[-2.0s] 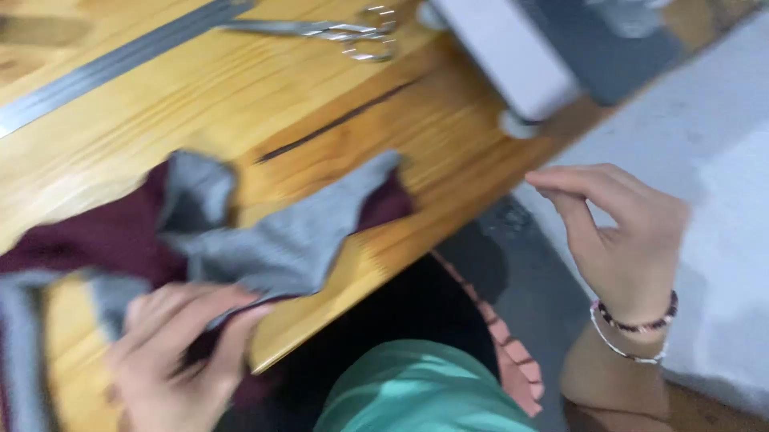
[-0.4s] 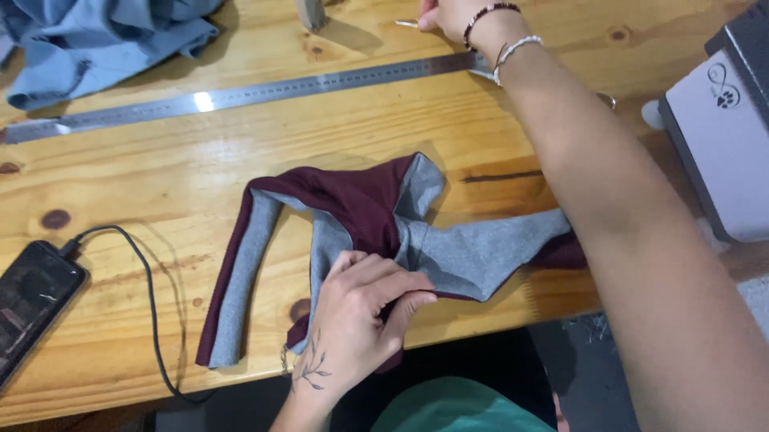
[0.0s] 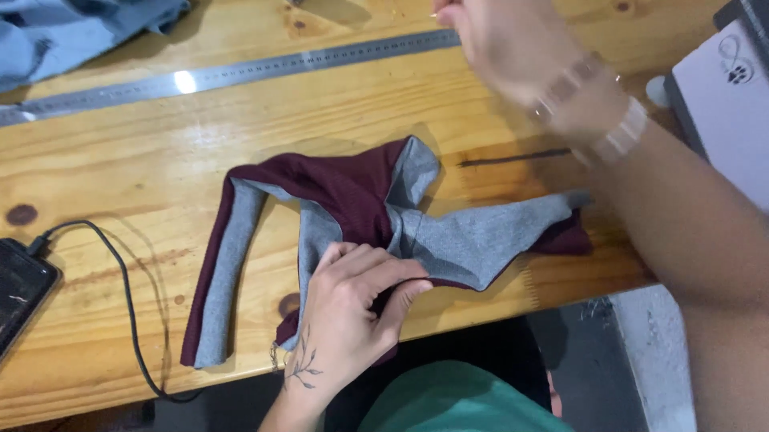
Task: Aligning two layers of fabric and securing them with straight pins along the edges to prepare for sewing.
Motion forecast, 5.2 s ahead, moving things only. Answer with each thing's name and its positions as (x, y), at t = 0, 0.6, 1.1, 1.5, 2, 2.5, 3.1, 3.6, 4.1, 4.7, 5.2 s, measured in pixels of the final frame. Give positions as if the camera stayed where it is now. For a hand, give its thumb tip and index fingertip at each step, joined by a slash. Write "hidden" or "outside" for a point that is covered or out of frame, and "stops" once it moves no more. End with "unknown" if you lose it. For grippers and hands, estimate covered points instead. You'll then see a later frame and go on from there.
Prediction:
maroon and gray fabric garment: (367, 218) (365, 220) (364, 216) (366, 218) (368, 221) (385, 223) (416, 239) (458, 205) (447, 222) (430, 234) (413, 241)
straight pin: hidden (444, 290) (441, 288) (433, 287) (443, 294) (453, 225) (465, 147) (465, 147) (465, 147) (465, 147) hidden
left hand: (428, 279)/(425, 279) (426, 273)/(423, 273) (426, 273)/(422, 271) (433, 276)/(424, 275) (419, 282)/(425, 277) (423, 281)/(441, 285) (448, 178)/(461, 128) (461, 152)/(444, 129) (427, 182)/(382, 166) (411, 217)/(379, 179) (383, 234)/(377, 231)

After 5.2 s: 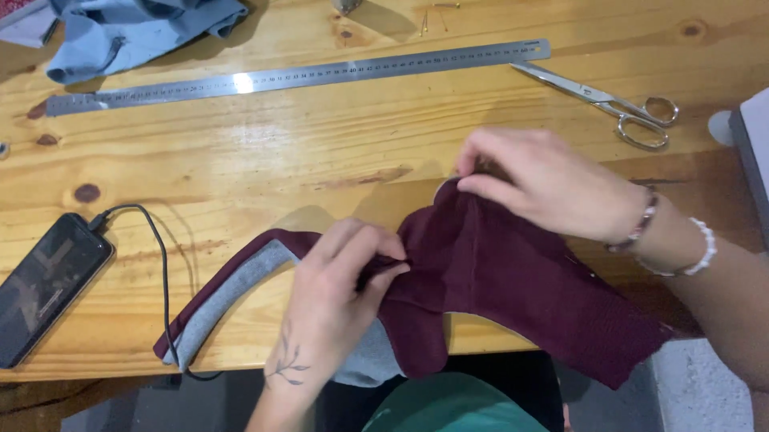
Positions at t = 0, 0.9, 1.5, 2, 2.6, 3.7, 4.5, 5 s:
maroon and gray fabric garment: (433, 270) (450, 275) (464, 277) (467, 277) (435, 290) (419, 290) (419, 291) (428, 289)
straight pin with orange head: (443, 22) (443, 22) (443, 22) (443, 22) (443, 22) (437, 226) (425, 224) (426, 228)
left hand: (403, 262)/(397, 260) (437, 223)/(448, 227) (468, 228)/(459, 222) (467, 231)/(456, 223) (415, 235)/(412, 235) (416, 241)/(412, 231) (420, 242)/(414, 229) (425, 243)/(421, 230)
right hand: (464, 191)/(467, 180) (483, 228)/(479, 224) (482, 214)/(472, 220) (471, 234)/(474, 220) (450, 180)/(433, 165) (457, 224)/(448, 215) (449, 233)/(443, 224) (440, 237)/(436, 221)

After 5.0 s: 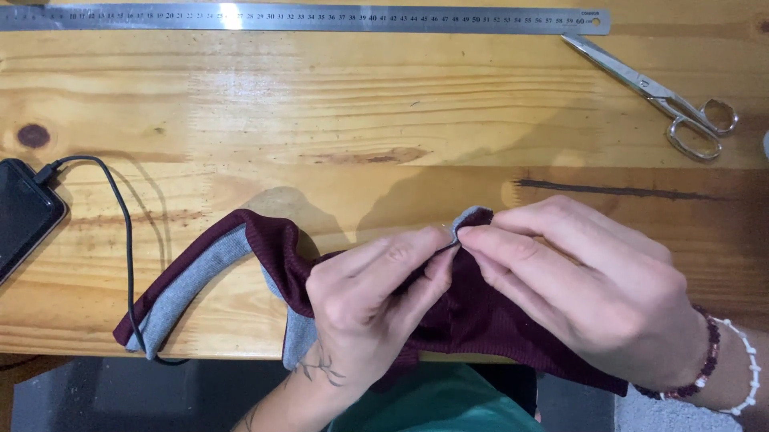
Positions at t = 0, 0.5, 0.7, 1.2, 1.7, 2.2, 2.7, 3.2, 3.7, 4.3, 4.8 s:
maroon and gray fabric garment: (451, 312) (448, 313) (447, 313) (445, 318) (447, 317) (443, 316) (446, 316) (445, 328) (445, 324) (438, 323) (432, 310)
straight pin with orange head: (459, 240) (467, 232) (475, 239) (480, 241) (476, 233) (477, 237) (479, 240) (467, 264) (495, 221) stops
left hand: (450, 253)/(449, 238) (445, 262)/(445, 240) (440, 264)/(440, 246) (442, 273)/(441, 258) (436, 265)/(447, 264) (443, 270)/(437, 260) (439, 264)/(441, 257) (442, 282)/(454, 268) (449, 276)/(454, 267) (437, 248)/(433, 230) (413, 264)/(400, 247)
right hand: (471, 250)/(470, 231) (476, 235)/(482, 229) (483, 241)/(493, 234) (488, 237)/(495, 236) (486, 231)/(494, 225) (486, 237)/(494, 232) (487, 237)/(494, 235) (481, 275)/(487, 262) (515, 259)/(500, 219) (483, 255)/(477, 229) (514, 213)/(514, 209)

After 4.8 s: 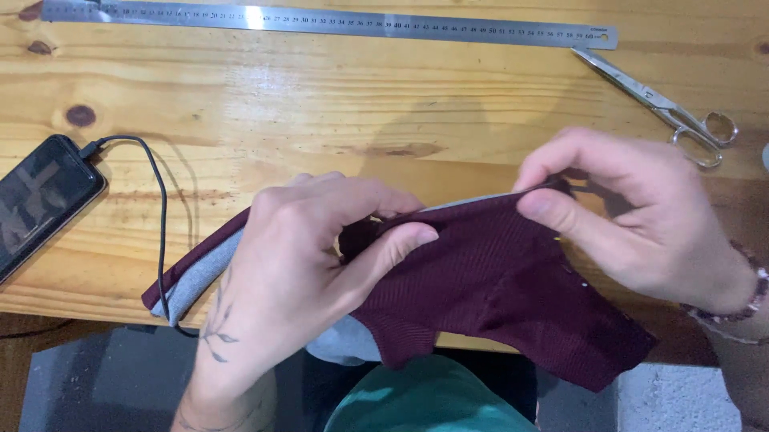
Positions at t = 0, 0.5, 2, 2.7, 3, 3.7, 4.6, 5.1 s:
maroon and gray fabric garment: (445, 282) (453, 291) (455, 297) (455, 297) (455, 301) (456, 300) (457, 294) (456, 300)
left hand: (431, 233)/(420, 220) (453, 238)/(456, 225) (458, 238)/(460, 236) (445, 240)/(443, 235) (446, 241)/(443, 233) stops
right hand: (523, 199)/(523, 197) (486, 243)/(472, 219) (490, 246)/(484, 235) outside/(513, 15) outside outside/(548, 13) (477, 232)/(474, 220) (475, 237)/(470, 225)

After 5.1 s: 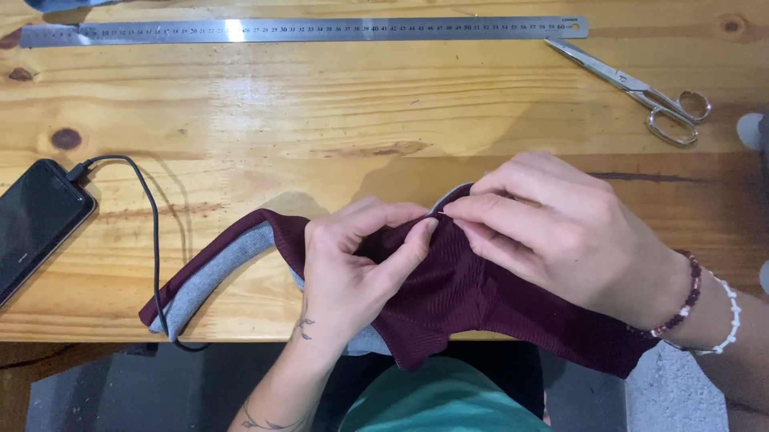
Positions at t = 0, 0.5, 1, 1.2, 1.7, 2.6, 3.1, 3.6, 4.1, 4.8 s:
maroon and gray fabric garment: (447, 288) (453, 289) (454, 288) (458, 287) (458, 291) (455, 312) (462, 293) (467, 280) (476, 279) (461, 304)
straight pin with yellow head: (439, 214) (451, 214) (444, 223) (453, 218) (462, 225) (470, 209) stops
left hand: (432, 226)/(432, 220) (432, 220)/(428, 212) (442, 229)/(432, 222) (439, 238)/(429, 224) (442, 250)/(430, 239) (454, 274)/(447, 254) (416, 217)/(421, 228) (427, 229)/(422, 227) (429, 271)/(391, 282) (432, 274)/(412, 260)
right hand: (461, 224)/(455, 213) (463, 219)/(468, 218) (447, 213)/(458, 212) (452, 211)/(461, 212) (467, 213)/(467, 225) (472, 269)/(455, 215) (506, 184)/(480, 185) (519, 205)/(505, 203) (558, 152)/(573, 137) (616, 214)/(613, 200)

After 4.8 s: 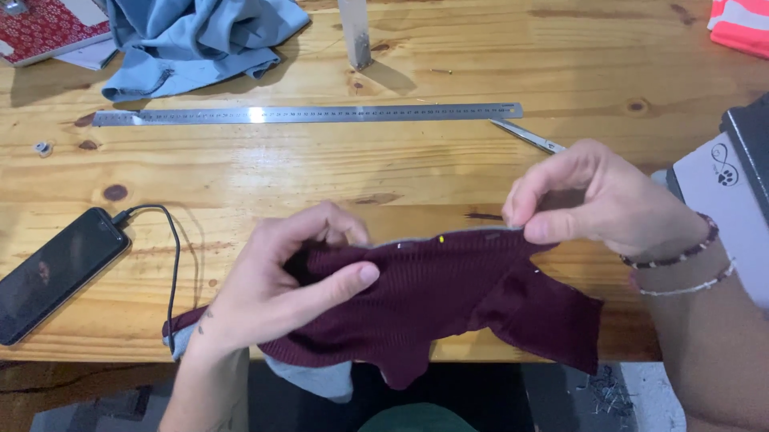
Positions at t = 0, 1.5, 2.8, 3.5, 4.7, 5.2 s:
maroon and gray fabric garment: (402, 300) (410, 242) (403, 321) (423, 319) (413, 304) (416, 301)
left hand: (372, 268)/(361, 261) (331, 198)/(321, 163) (296, 312)/(288, 289) (333, 283)/(332, 297) (353, 286)/(347, 290) (353, 285)/(350, 287)
right hand: (521, 235)/(516, 225) (478, 180)/(484, 172) (359, 304)/(362, 299) (354, 291)/(368, 288) (391, 209)/(384, 199) (448, 76)/(455, 75)

